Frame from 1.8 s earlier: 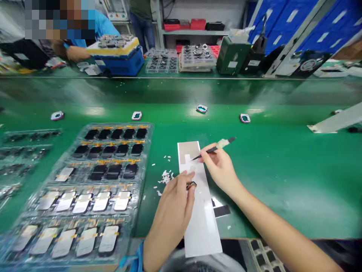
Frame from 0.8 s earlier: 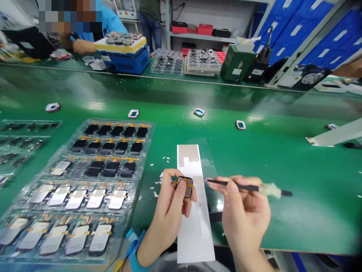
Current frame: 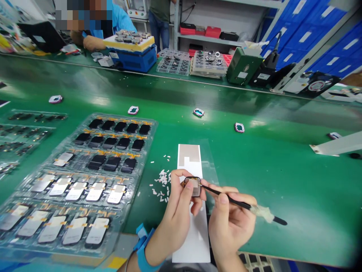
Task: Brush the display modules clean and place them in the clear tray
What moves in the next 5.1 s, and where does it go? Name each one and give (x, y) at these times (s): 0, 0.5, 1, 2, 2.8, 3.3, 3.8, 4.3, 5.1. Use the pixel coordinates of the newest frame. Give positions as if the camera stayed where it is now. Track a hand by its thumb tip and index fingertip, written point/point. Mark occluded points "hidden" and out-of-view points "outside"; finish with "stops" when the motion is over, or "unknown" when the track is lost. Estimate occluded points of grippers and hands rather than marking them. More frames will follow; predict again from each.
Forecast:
black tweezers with taped grip: (244, 205) (243, 205) (245, 208) (216, 151) (212, 149) (213, 149) (213, 150) (205, 181) (191, 202)
small display module with orange ribbon: (193, 187) (193, 187) (189, 189) (174, 193) (79, 160) stops
small display module with orange ribbon: (96, 161) (96, 161) (96, 161) (96, 161) (96, 161) (96, 161) (97, 161) (160, 199) (175, 189)
left hand: (189, 177)/(191, 179) (189, 178)/(193, 180) (192, 179)/(186, 182) (176, 190)/(179, 190) (83, 151)/(79, 155) (160, 178)/(158, 185) (108, 157)/(100, 159) (155, 187)/(158, 190) (181, 183)/(183, 183)
right hand: (223, 194)/(230, 199) (221, 194)/(230, 199) (225, 198)/(233, 201) (196, 154)/(203, 151) (193, 152)/(201, 149) (194, 151)/(202, 149) (194, 152)/(201, 150) (194, 178)/(190, 175) (193, 185)/(181, 180)

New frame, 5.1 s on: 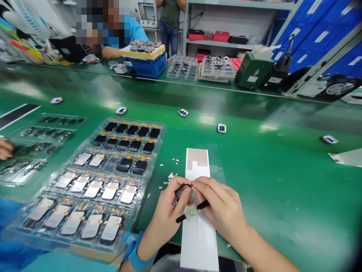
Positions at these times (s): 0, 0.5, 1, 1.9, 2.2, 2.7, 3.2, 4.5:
black tweezers with taped grip: (200, 207) (207, 182) (212, 182) (212, 192) (208, 189) (216, 161) (216, 160) (247, 191)
small display module with orange ribbon: (184, 193) (178, 193) (183, 193) (184, 194) (183, 194) (196, 187) stops
left hand: (190, 188)/(192, 188) (179, 186)/(179, 189) (187, 192)/(184, 193) (189, 194)/(185, 192) (188, 191)/(185, 192) (197, 189)/(201, 187) (198, 189)/(203, 186) (192, 184)/(193, 182)
right hand: (202, 190)/(191, 185) (194, 182)/(196, 186) (190, 189)/(192, 194) (191, 190)/(195, 198) (190, 187)/(192, 194) (203, 161)/(207, 161) (203, 159)/(206, 161) (223, 186)/(230, 187)

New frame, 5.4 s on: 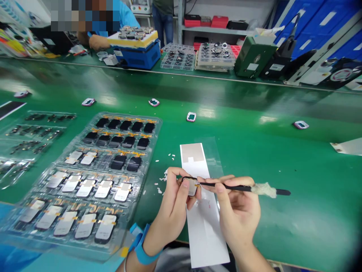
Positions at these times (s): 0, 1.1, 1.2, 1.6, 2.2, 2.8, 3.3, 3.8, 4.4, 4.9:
black tweezers with taped grip: (244, 188) (255, 186) (255, 186) (243, 187) (255, 180) (206, 214) (208, 184) (211, 174) (212, 178) (211, 185)
small display module with orange ribbon: (189, 186) (180, 206) (174, 216) (102, 161) stops
small display module with orange ribbon: (118, 162) (118, 162) (118, 162) (118, 162) (126, 161) (187, 189) (172, 182) (181, 189) stops
left hand: (186, 178)/(188, 181) (174, 200)/(178, 205) (168, 206)/(171, 210) (104, 152)/(103, 155) (129, 162)/(130, 168) (193, 189)/(197, 188) (177, 177)/(176, 177) (180, 182)/(180, 184) (186, 186)/(183, 186) (185, 187)/(185, 186)
right hand: (218, 183)/(226, 186) (227, 182)/(235, 182) (227, 183)/(235, 182) (222, 181)/(233, 184) (230, 183)/(218, 184) (209, 191)/(196, 184) (200, 182)/(196, 185) (193, 174)/(190, 174) (190, 184)/(192, 192) (190, 184)/(192, 192)

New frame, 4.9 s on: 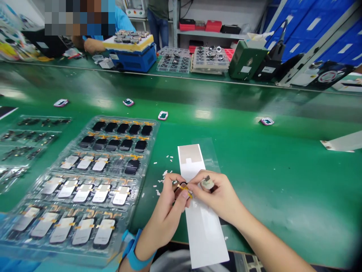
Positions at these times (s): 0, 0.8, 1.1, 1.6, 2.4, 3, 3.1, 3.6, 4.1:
black tweezers with taped grip: (208, 185) (204, 169) (214, 151) (207, 153) (242, 185) (242, 185) (242, 185) (246, 185) (253, 188)
small display module with orange ribbon: (182, 191) (184, 189) (190, 182) (191, 181) (188, 183) (189, 183) (190, 183) (184, 184) (108, 166)
left hand: (184, 188)/(184, 187) (186, 184)/(186, 186) (193, 184)/(196, 182) (193, 184)/(198, 182) (184, 175)/(188, 176) (186, 174)/(190, 178) (187, 174)/(190, 178) (193, 175)/(186, 177) (117, 161)/(115, 165)
right hand: (188, 184)/(190, 192) (196, 170)/(195, 182) (205, 150)/(202, 155) (194, 154)/(196, 155) (218, 180)/(223, 182) (217, 181)/(223, 182) (218, 181)/(223, 182) (222, 180)/(227, 181) (222, 184)/(231, 184)

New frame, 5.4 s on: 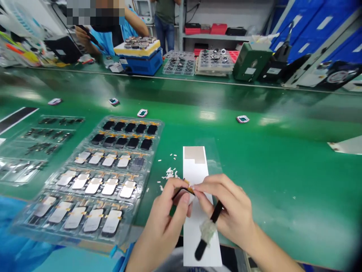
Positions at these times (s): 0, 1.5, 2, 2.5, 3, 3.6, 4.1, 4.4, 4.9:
black tweezers with taped grip: (214, 218) (211, 177) (216, 176) (216, 181) (216, 182) (230, 153) (231, 153) (231, 154) (262, 160)
small display module with orange ribbon: (182, 194) (180, 182) (186, 188) (187, 188) (187, 189) (204, 179) (202, 175) (201, 173) (199, 169)
left hand: (183, 193)/(188, 192) (181, 175)/(179, 177) (190, 185)/(188, 185) (190, 184)/(189, 185) (192, 185)/(189, 184) (204, 180)/(209, 176) (203, 181)/(209, 175) (203, 181)/(210, 174) (203, 171)/(204, 172)
right hand: (198, 192)/(193, 189) (198, 175)/(196, 180) (194, 182)/(195, 188) (193, 182)/(193, 187) (193, 181)/(194, 189) (216, 154)/(219, 154) (216, 152)/(218, 155) (215, 153)/(217, 156) (240, 157)/(245, 158)

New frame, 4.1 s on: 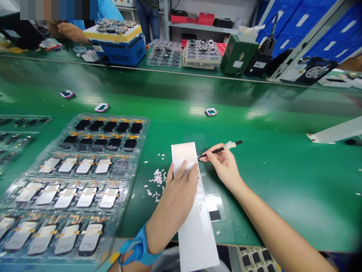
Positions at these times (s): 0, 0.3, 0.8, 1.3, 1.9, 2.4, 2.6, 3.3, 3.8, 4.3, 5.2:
black tweezers with taped grip: (221, 150) (220, 151) (251, 157) (240, 186) (240, 187) (248, 187) (252, 190) (241, 191) (241, 181) (219, 227) (206, 165)
small display module with orange ribbon: (192, 175) (191, 173) (189, 169) (188, 181) (189, 182) (183, 183) (178, 194) (119, 169) stops
small display module with orange ribbon: (70, 141) (70, 141) (70, 141) (70, 141) (70, 141) (70, 141) (70, 141) (69, 140) (69, 140) (169, 199) (173, 180)
left hand: (193, 180)/(199, 173) (193, 180)/(200, 172) (193, 171)/(194, 172) (183, 173)/(187, 176) (184, 175)/(186, 177) (190, 174)/(181, 175) (180, 189)/(174, 189) (89, 142)/(88, 147) (73, 137)/(68, 139) (174, 204)/(180, 203) (179, 172)/(180, 174)
right hand: (205, 150)/(208, 153) (205, 152)/(207, 154) (229, 156)/(234, 156) (216, 179)/(222, 182) (217, 180)/(223, 183) (225, 180)/(230, 182) (223, 182)/(231, 185) (216, 186)/(225, 189) (217, 180)/(220, 177) (196, 195)/(190, 193) (194, 164)/(196, 170)

